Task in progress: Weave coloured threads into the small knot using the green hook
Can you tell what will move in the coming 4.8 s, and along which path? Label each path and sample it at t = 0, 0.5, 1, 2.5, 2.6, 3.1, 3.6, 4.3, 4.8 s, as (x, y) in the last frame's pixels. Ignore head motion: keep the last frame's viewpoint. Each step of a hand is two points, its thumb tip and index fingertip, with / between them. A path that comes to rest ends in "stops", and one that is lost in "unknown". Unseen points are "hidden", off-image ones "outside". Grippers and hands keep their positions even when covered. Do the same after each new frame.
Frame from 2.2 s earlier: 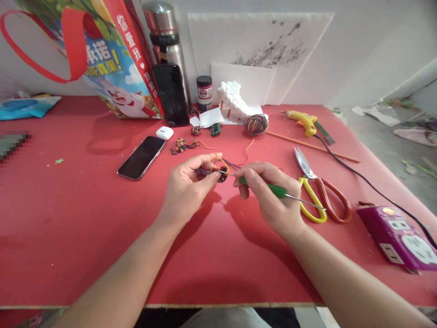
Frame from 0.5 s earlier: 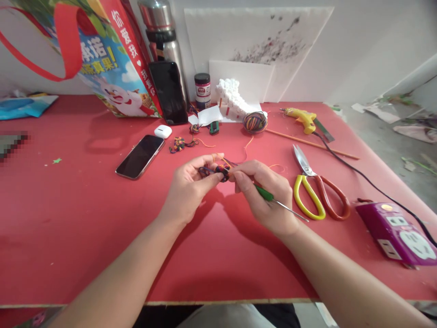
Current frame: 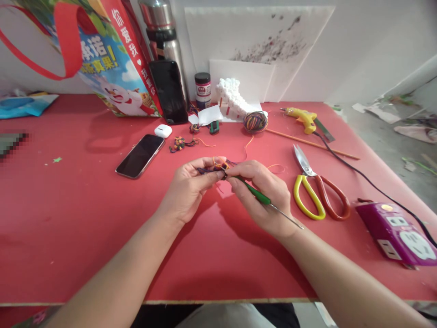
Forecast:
green crochet hook: (259, 195) (253, 187) (249, 190) (258, 196) (250, 198) (237, 198) (239, 195) (269, 180) (272, 170)
small multicoloured thread knot: (218, 170) (217, 167) (213, 168) (213, 168) (211, 167) (208, 167) (208, 169) (211, 169) (214, 177)
left hand: (233, 172)/(225, 160) (228, 169)/(223, 160) (226, 169)/(218, 154) (223, 165)/(217, 146) (222, 164)/(216, 146) (222, 165)/(213, 161) (220, 167)/(215, 140) (222, 170)/(224, 147) (221, 176)/(226, 150)
right hand: (233, 180)/(224, 179) (232, 176)/(226, 170) (229, 180)/(221, 174) (233, 180)/(224, 176) (230, 183)/(219, 177) (224, 184)/(211, 167) (224, 185)/(214, 167) (240, 172)/(230, 172) (247, 167)/(244, 172)

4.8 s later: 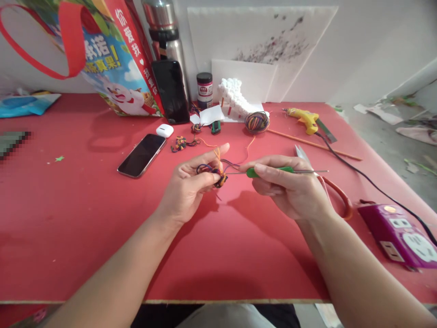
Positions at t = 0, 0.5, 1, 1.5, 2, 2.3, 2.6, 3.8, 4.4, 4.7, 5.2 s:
green crochet hook: (274, 170) (264, 171) (260, 171) (259, 171) (248, 168) (245, 169) (244, 170) (259, 171) (265, 175) (266, 173) (262, 179)
small multicoloured thread knot: (216, 177) (222, 178) (219, 171) (218, 168) (218, 166) (215, 165) (215, 168) (213, 164) (216, 169) stops
left hand: (223, 176)/(228, 150) (231, 177)/(233, 151) (229, 171)/(225, 141) (235, 172)/(226, 145) (235, 173)/(225, 143) (234, 171)/(224, 144) (235, 175)/(224, 144) (230, 166)/(219, 145) (231, 169)/(220, 147) (226, 167)/(215, 146) (224, 169)/(213, 147)
right hand: (250, 167)/(247, 172) (252, 167)/(244, 174) (245, 165)/(232, 166) (244, 166)/(235, 165) (242, 161)/(235, 161) (240, 163)/(231, 164) (240, 162)/(233, 165) (245, 164)/(235, 165) (245, 167)/(237, 170) (247, 164)/(239, 168) (244, 170)/(234, 171)

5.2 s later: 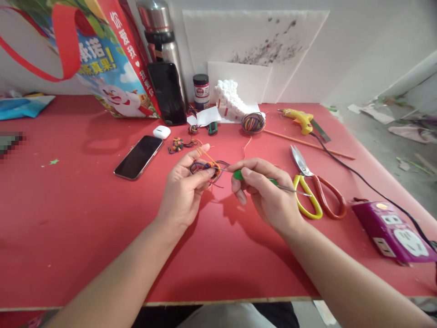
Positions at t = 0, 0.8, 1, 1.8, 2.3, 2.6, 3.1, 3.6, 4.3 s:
green crochet hook: (258, 179) (262, 181) (260, 182) (262, 180) (258, 182) (261, 177) (268, 176) (266, 172) (283, 182)
small multicoloured thread knot: (210, 169) (212, 170) (212, 170) (213, 170) (211, 168) (212, 170) (215, 175) stops
left hand: (221, 171)/(210, 149) (219, 169)/(210, 143) (217, 168)/(210, 143) (220, 167)/(216, 146) (217, 166)/(208, 149) (217, 166)/(210, 148) (223, 175)/(224, 155) (226, 172)/(221, 150) (228, 174)/(220, 147)
right hand: (240, 171)/(230, 172) (242, 170)/(232, 172) (240, 173)/(228, 173) (241, 171)/(231, 173) (235, 170)/(228, 171) (241, 168)/(233, 172) (249, 172)/(245, 173) (247, 163)/(244, 167) (259, 174)/(256, 177)

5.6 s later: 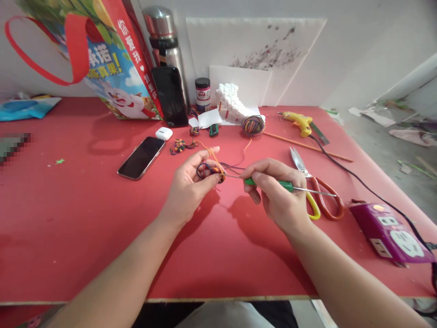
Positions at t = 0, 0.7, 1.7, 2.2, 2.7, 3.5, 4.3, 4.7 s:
green crochet hook: (273, 185) (272, 183) (260, 178) (254, 184) (267, 180) (258, 195) (256, 185) (245, 193)
small multicoloured thread knot: (214, 173) (213, 172) (215, 175) (218, 175) (234, 182) (226, 195) (228, 180) (223, 184)
left hand: (226, 173)/(219, 150) (223, 170)/(218, 153) (229, 174)/(220, 151) (233, 178)/(222, 151) (215, 155)/(228, 159) (223, 165)/(228, 174) (233, 168)/(227, 154) (234, 168)/(229, 168)
right hand: (251, 174)/(243, 178) (250, 173)/(241, 177) (238, 170)/(233, 167) (232, 177)/(225, 169) (239, 173)/(233, 171) (236, 186)/(224, 190) (236, 174)/(226, 174) (227, 177)/(214, 159)

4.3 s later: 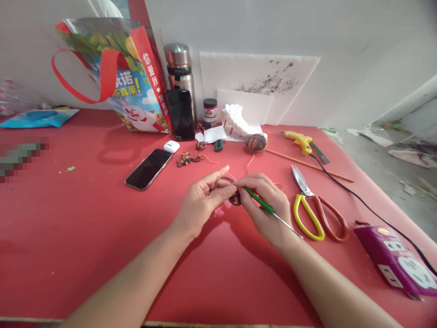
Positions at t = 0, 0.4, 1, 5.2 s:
green crochet hook: (262, 202) (251, 210) (226, 197) (231, 202)
small multicoloured thread knot: (234, 195) (230, 200) (210, 191) (218, 196)
left hand: (239, 184)/(233, 170) (240, 185)/(235, 183) (224, 177)/(214, 182) (235, 183)/(224, 188)
right hand: (242, 190)/(233, 189) (233, 193)/(221, 174) (233, 196)/(226, 174) unknown

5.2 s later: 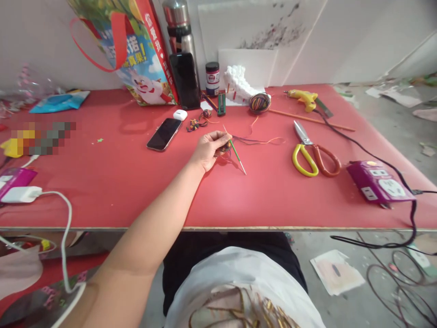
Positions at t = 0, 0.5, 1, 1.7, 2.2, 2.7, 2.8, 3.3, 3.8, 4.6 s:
green crochet hook: (234, 151) (234, 148) (228, 143) (254, 141) (259, 141) (259, 137) (259, 137) (257, 141) (262, 128) (267, 130)
small multicoloured thread knot: (223, 148) (221, 145) (215, 145) (236, 136) (236, 137) (237, 133) (236, 133) (232, 133) stops
small white paper: hidden (257, 133) (237, 102) stops
left hand: (237, 135)/(228, 139) (236, 132)/(226, 138) (225, 127)/(217, 135) (244, 132)/(235, 123) (246, 139)/(237, 123) (242, 133)/(234, 121) (242, 133)/(232, 122) (242, 132)/(234, 122) (241, 134)/(235, 121) (242, 133)/(231, 118)

